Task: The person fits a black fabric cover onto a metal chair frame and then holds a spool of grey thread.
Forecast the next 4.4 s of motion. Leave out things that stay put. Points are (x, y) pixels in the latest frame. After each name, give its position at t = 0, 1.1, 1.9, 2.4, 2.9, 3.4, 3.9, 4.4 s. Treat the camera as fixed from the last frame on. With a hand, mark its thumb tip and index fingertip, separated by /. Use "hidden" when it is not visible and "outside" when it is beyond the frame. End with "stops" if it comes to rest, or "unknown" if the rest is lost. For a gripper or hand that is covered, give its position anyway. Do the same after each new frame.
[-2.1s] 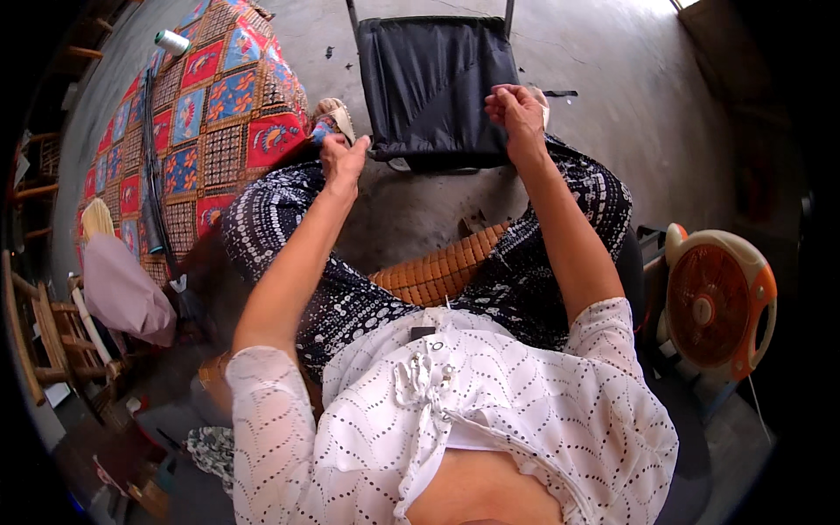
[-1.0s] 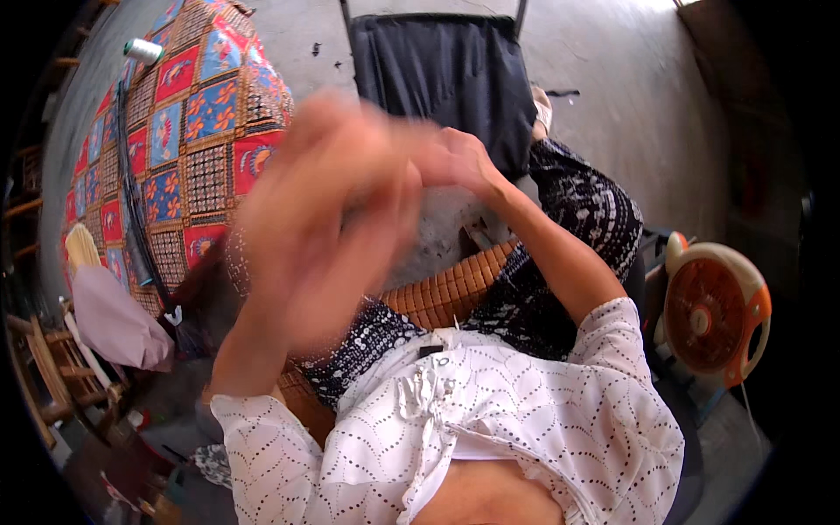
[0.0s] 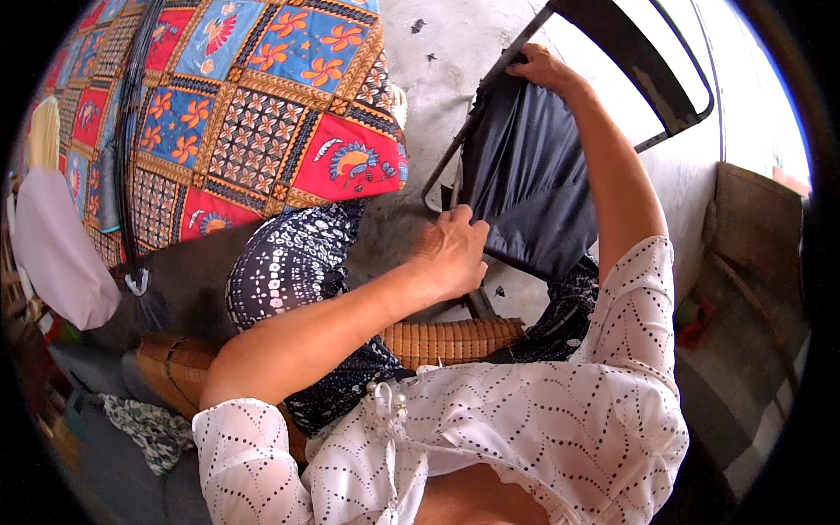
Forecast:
metal folding chair with black fabric seat: (535, 177) (545, 180) (535, 174) (520, 163) (547, 202) (530, 184) (531, 178) (524, 169)
left hand: (478, 263)/(477, 232) (487, 172)/(469, 146) (507, 128)/(499, 130) (487, 114)/(474, 122) (461, 197)/(445, 195) (482, 212)/(449, 212) (472, 209)/(455, 217) (447, 184)/(442, 187)
right hand: (504, 70)/(507, 51) (526, 300)/(526, 292) (526, 329)/(530, 318) (523, 319)/(529, 308) (581, 273)/(581, 266) (567, 251)/(562, 253) (554, 253)/(553, 258) (541, 247)/(536, 243)

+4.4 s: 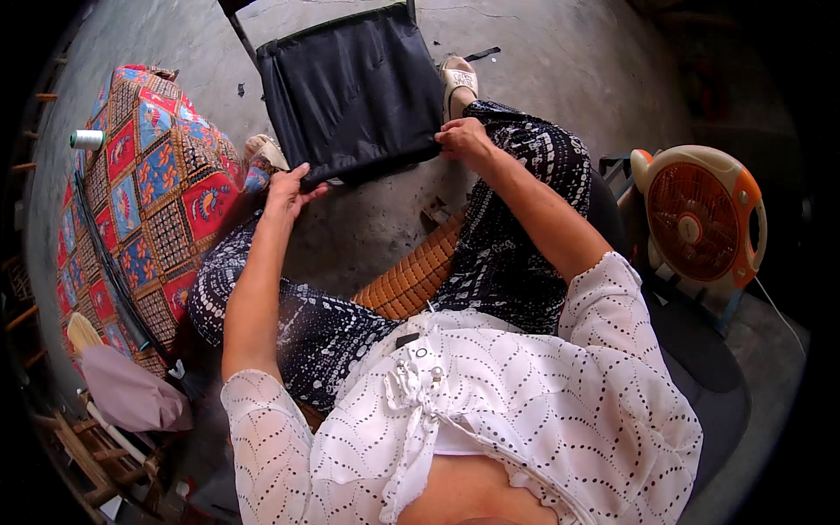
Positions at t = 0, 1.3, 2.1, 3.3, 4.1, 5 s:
metal folding chair with black fabric seat: (352, 94) (351, 74) (346, 92) (324, 92) (331, 78) (328, 75)
left hand: (306, 160)/(311, 164) (377, 160)/(378, 155) (398, 141)/(385, 149) (403, 145)/(399, 137) (396, 140)/(394, 135) (397, 138)/(396, 131)
right hand: (437, 129)/(436, 129) (393, 144)/(390, 138) (403, 96)/(412, 97) (348, 133)/(343, 103) (381, 73)/(388, 48) (362, 83)/(367, 59)

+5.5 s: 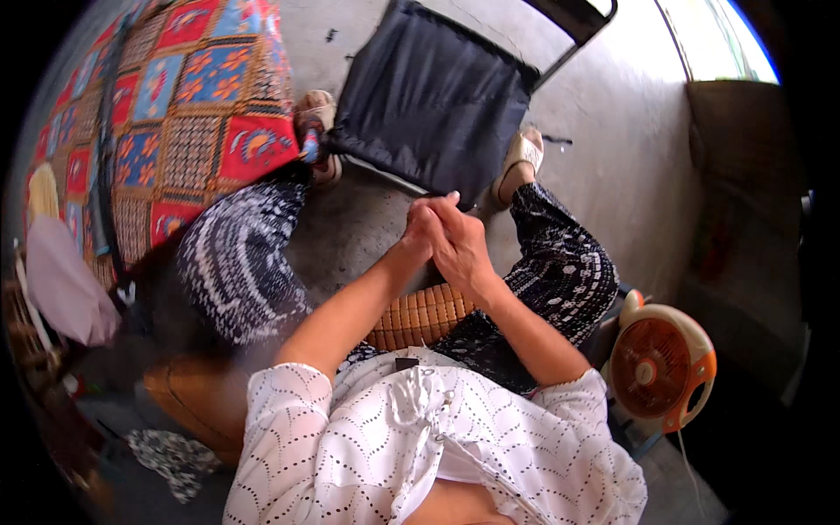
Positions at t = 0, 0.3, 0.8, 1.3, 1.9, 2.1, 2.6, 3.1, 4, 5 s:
grey thread spool with blue base: (98, 234) (98, 234) (98, 234) (98, 234) (98, 234) (98, 234) (98, 234) (98, 234) (58, 209) (475, 201)
left hand: (449, 212)/(456, 210) (413, 230)/(408, 232) (112, 232)/(113, 235) (159, 158)/(154, 160) (172, 116)/(171, 108) (160, 115)/(158, 110) (86, 200)/(89, 193) (85, 202)/(88, 215) (68, 229)/(74, 232) (485, 232)/(474, 237)
right hand: (425, 211)/(419, 207) (431, 260)/(425, 259) (431, 297)/(431, 296) (426, 303)/(426, 299) (410, 292)/(415, 284) (404, 294)/(409, 285) (403, 295)/(406, 287) (424, 304)/(424, 292) (399, 293)/(403, 287) (587, 24)/(593, 39)

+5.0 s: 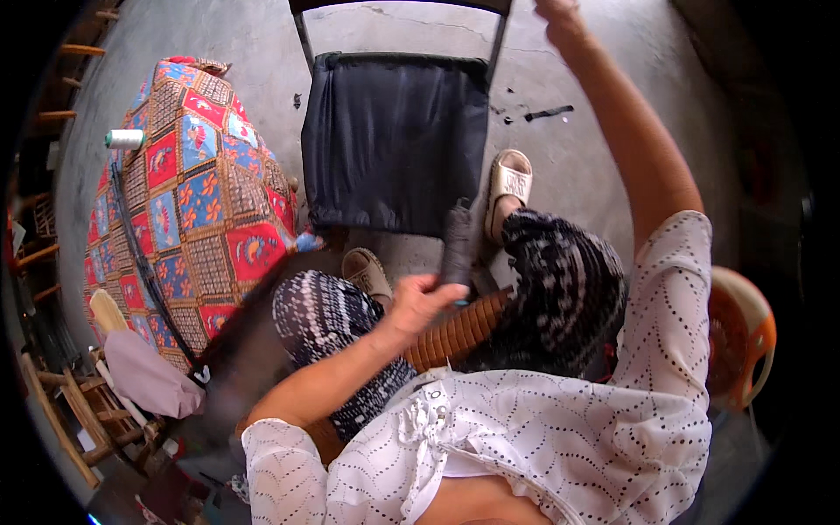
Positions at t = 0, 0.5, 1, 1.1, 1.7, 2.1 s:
metal folding chair with black fabric seat: (396, 142) (386, 90) outside outside outside outside
grey thread spool with blue base: (455, 249) (492, 210) (490, 161) (490, 59) hidden hidden
left hand: (460, 292)/(458, 291) (487, 243)/(476, 240) (518, 202)/(497, 216) (536, 91)/(505, 123) unknown
right hand: outside outside outside (668, 4)/(675, 18) (698, 48)/(698, 64) (711, 74)/(719, 93)

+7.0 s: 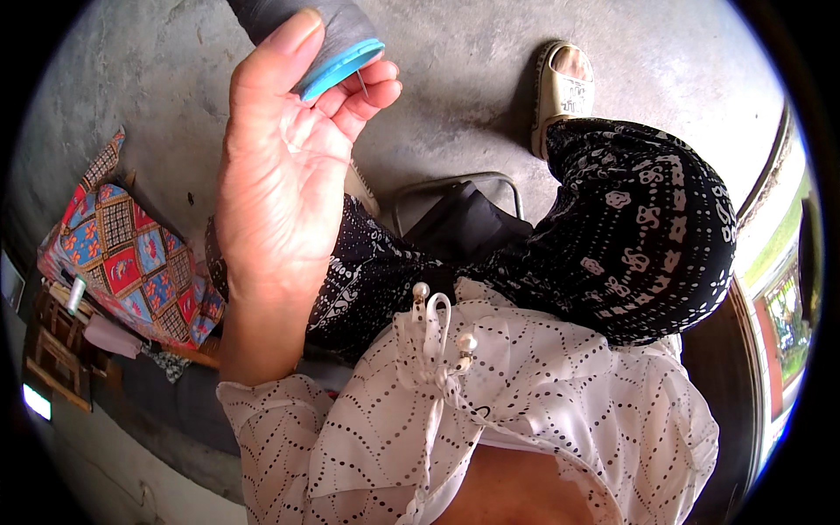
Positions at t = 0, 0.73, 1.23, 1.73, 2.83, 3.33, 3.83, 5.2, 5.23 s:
metal folding chair with black fabric seat: (466, 226) (466, 226) (466, 226) (466, 226) (466, 226) (466, 226) (466, 226) (510, 354) (505, 359)
grey thread spool with blue base: (308, 26) (337, 21) (327, 19) (302, 57) (345, 31) (342, 50) outside hidden hidden
sewing needle: (362, 84) (384, 77) (379, 80) (354, 116) (410, 132) (400, 129) (401, 85) hidden hidden
left hand: (259, 34)/(356, 19) (277, 31)/(384, 18) (270, 29)/(378, 13) (271, 53)/(337, 41) (300, 53)/(402, 54) (314, 61)/(381, 51) (309, 17)/(385, 28) unknown

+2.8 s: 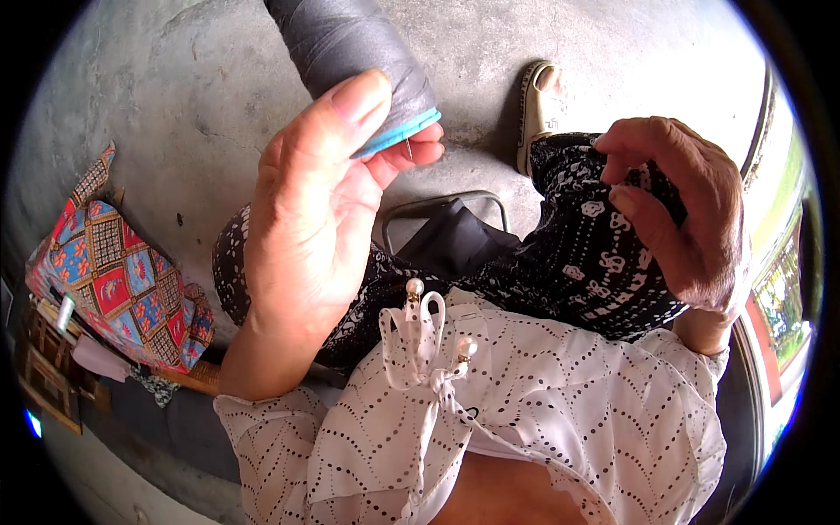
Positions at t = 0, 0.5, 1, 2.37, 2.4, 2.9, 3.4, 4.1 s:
metal folding chair with black fabric seat: (453, 239) (453, 239) (453, 239) (480, 352) (478, 357) (446, 353) stops
grey thread spool with blue base: (354, 63) (352, 79) (340, 21) hidden hidden hidden outside outside
sewing needle: (409, 151) (401, 149) (401, 110) hidden hidden hidden hidden hidden
left hand: (321, 82)/(400, 83) (334, 89)/(383, 80) (323, 49)/(385, 58) unknown
right hand: (632, 200)/(622, 145) (631, 196)/(619, 160) (649, 167)/(634, 117) (689, 411)/(679, 411) (679, 426)/(671, 425) unknown

